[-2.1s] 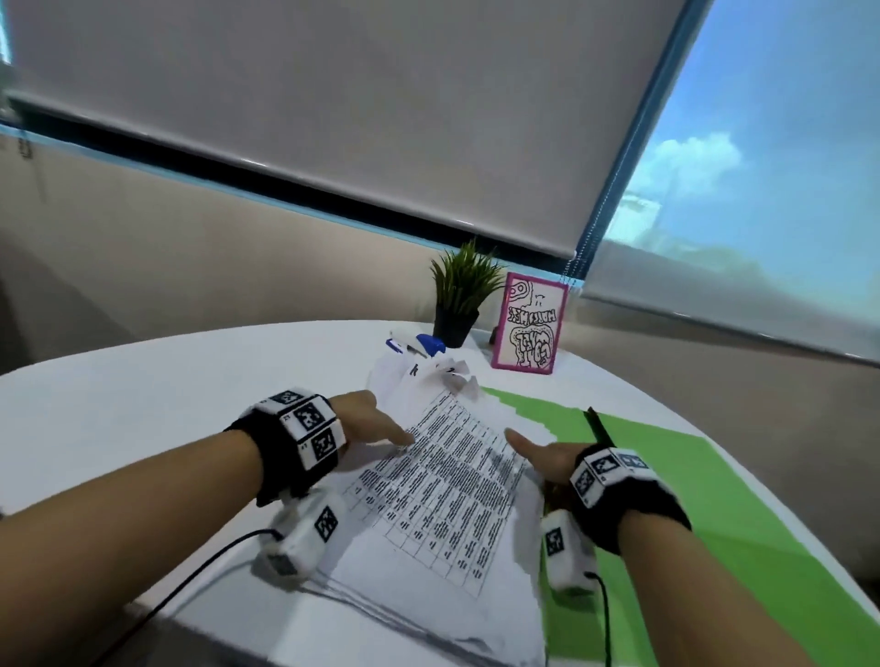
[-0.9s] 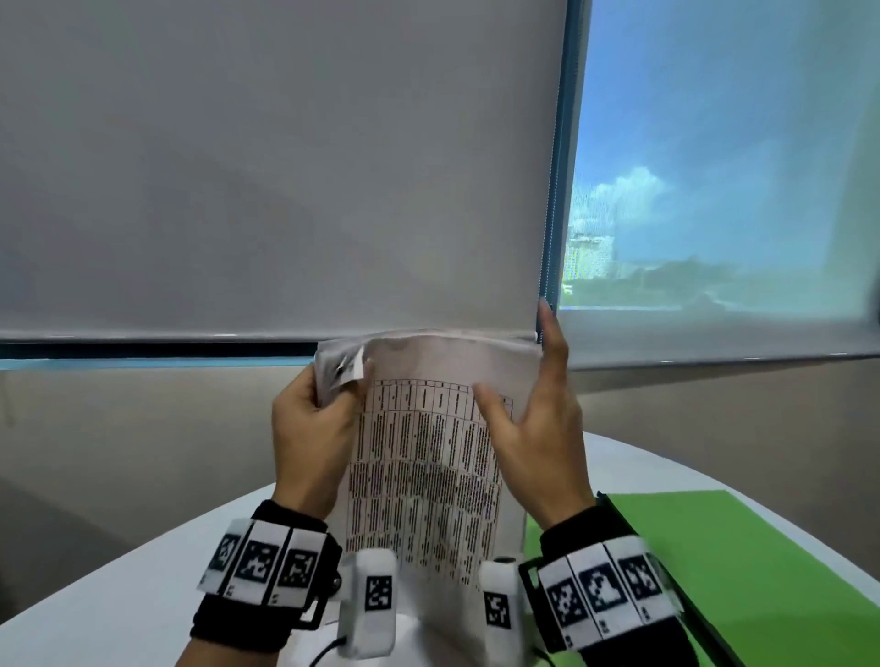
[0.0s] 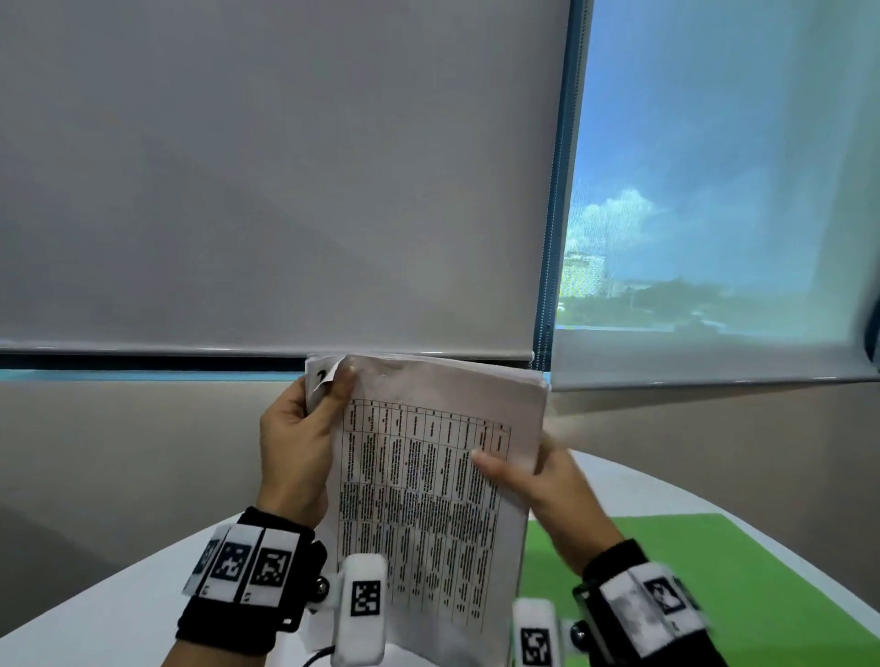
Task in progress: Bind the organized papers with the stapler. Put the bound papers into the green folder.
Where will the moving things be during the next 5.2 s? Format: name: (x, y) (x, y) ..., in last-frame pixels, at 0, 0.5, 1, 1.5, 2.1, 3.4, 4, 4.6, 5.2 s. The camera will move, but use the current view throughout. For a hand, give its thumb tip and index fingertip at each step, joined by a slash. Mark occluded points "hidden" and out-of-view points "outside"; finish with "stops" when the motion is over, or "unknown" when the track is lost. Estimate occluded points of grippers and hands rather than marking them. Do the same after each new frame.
stack of printed papers: (419, 506) (413, 493) (433, 581) (442, 639) (432, 637) (403, 631) (426, 636) (416, 643) (471, 430)
left hand: (350, 369)/(357, 370) (350, 376)/(353, 377) (357, 475)/(345, 465) (392, 508)/(395, 514) (387, 522)/(391, 526) (398, 503)/(390, 508) (372, 553)/(389, 530) (344, 502)/(353, 476) (426, 428)/(425, 426)
right hand: (477, 453)/(484, 418) (451, 472)/(453, 459) (478, 527)/(482, 537) (478, 584)/(479, 571) (389, 501)/(403, 478) (407, 444)/(405, 469) (381, 515)/(383, 493) (466, 541)/(464, 547) (514, 427)/(510, 420)

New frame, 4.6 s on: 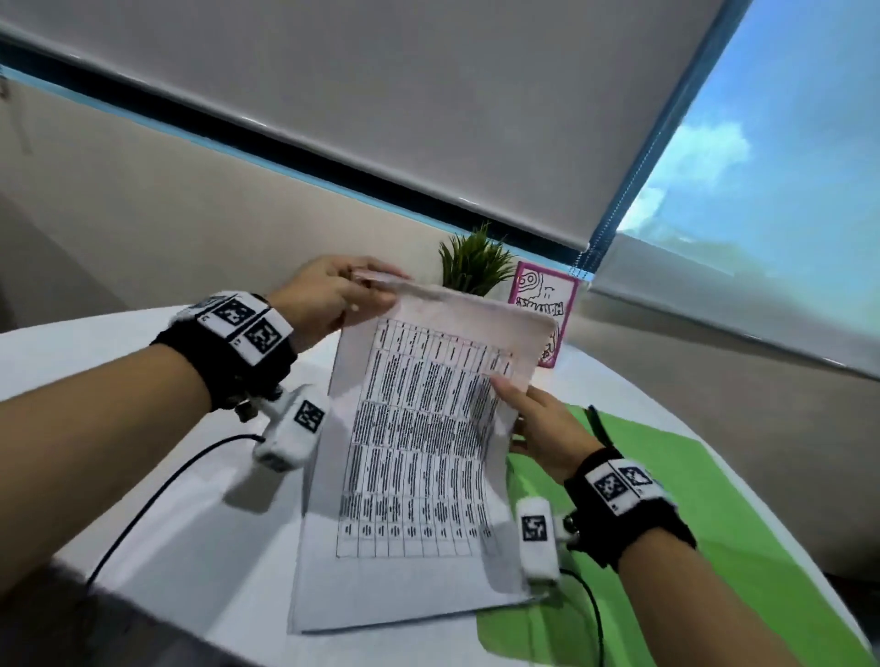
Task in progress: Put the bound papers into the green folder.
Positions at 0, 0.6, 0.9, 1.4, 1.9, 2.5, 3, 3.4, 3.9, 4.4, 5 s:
stack of printed papers: (424, 440) (524, 284) (556, 276) (651, 299) (656, 339) (656, 326) (703, 365) (725, 396) (703, 408) (713, 421) (704, 442)
green folder with black spine: (660, 543) (660, 543) (660, 543) (660, 543) (639, 522) (599, 515) (599, 515) (599, 515) (595, 500) (592, 501) (579, 505)
left hand: (388, 304)/(404, 282) (481, 266)/(479, 266) (522, 254)/(522, 252) (562, 334)/(521, 338) (497, 428)/(473, 422) (640, 333)/(580, 343) (643, 396)/(634, 397) (681, 482)/(669, 457) (683, 542)/(664, 507) (673, 517)/(663, 513) (629, 503)/(622, 497)
right hand: (494, 377)/(481, 385) (570, 295)/(566, 288) (578, 306)/(585, 292) (705, 296)/(692, 304) (707, 340)/(698, 348) (693, 348)/(681, 346) (722, 422)/(718, 421) (726, 453)/(750, 471) (711, 467)/(708, 495) (725, 491)/(724, 516) (739, 505)/(773, 522)

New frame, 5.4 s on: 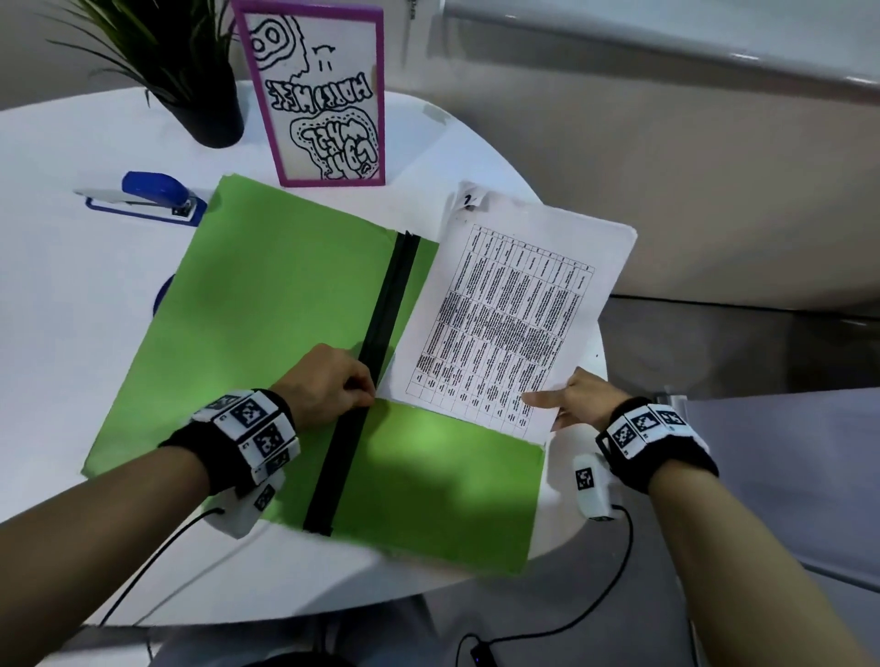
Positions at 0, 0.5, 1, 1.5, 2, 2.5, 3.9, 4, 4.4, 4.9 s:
stack of printed papers: (506, 319) (486, 335) (442, 361) (436, 384) (437, 386) (412, 364) (406, 362) (412, 358) (395, 354) (395, 354)
green folder with black spine: (360, 382) (360, 386) (328, 393) (333, 396) (341, 400) (315, 401) (298, 402) (289, 399) (291, 410) (62, 422)
left hand: (369, 398)/(373, 391) (368, 402)/(370, 397) (331, 406)/(335, 406) (329, 409)/(328, 409) (411, 261)/(421, 237) (352, 247)/(348, 239) (316, 240)/(299, 218) (268, 237)/(250, 217) (82, 331)/(53, 331) outside/(32, 262)
right hand: (526, 401)/(542, 413) (543, 284)/(587, 248) (435, 243)/(437, 237) (461, 281)/(462, 281) (469, 286)/(469, 283) (421, 256)/(418, 258) (442, 291)/(466, 261) (461, 309)/(502, 293) (415, 350)/(472, 367) (374, 336)/(428, 333)

